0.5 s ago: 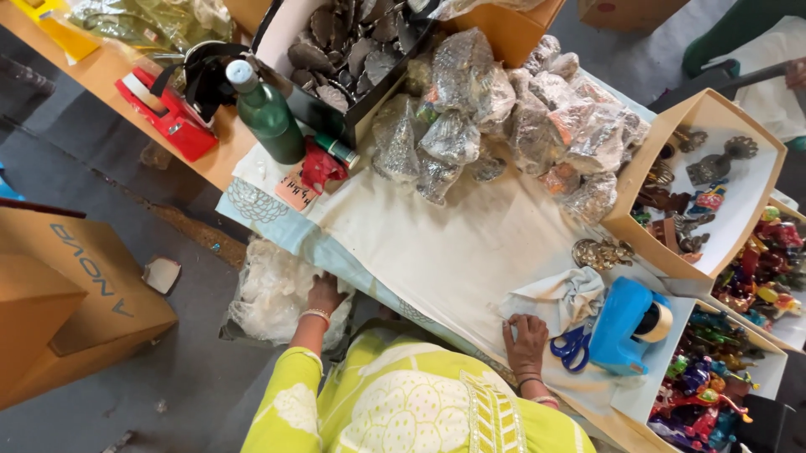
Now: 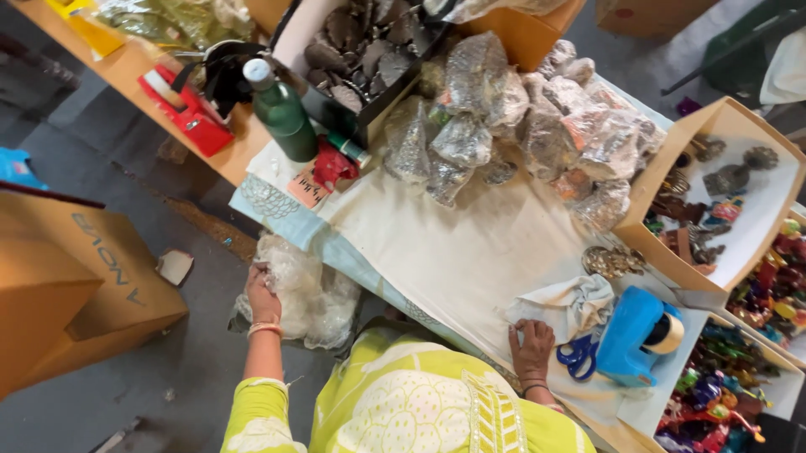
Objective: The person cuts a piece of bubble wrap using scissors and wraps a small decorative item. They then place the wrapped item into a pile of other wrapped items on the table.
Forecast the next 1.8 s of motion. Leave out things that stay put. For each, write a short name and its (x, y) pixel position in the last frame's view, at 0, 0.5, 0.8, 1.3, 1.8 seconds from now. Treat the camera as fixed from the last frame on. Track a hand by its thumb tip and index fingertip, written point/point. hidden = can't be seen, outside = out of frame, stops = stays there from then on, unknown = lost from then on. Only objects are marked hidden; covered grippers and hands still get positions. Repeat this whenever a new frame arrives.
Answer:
small clear bubble wrap piece: (282, 271) (322, 277) (399, 278) (468, 298) (512, 305)
left hand: (269, 273)/(266, 266) (323, 287)/(316, 280) (385, 291)/(384, 269) (427, 292)/(425, 288) (479, 300)/(488, 282)
right hand: (510, 328)/(516, 325) (454, 301)/(457, 290) (405, 293)/(403, 266) (505, 297)/(499, 297) (537, 320)/(554, 299)

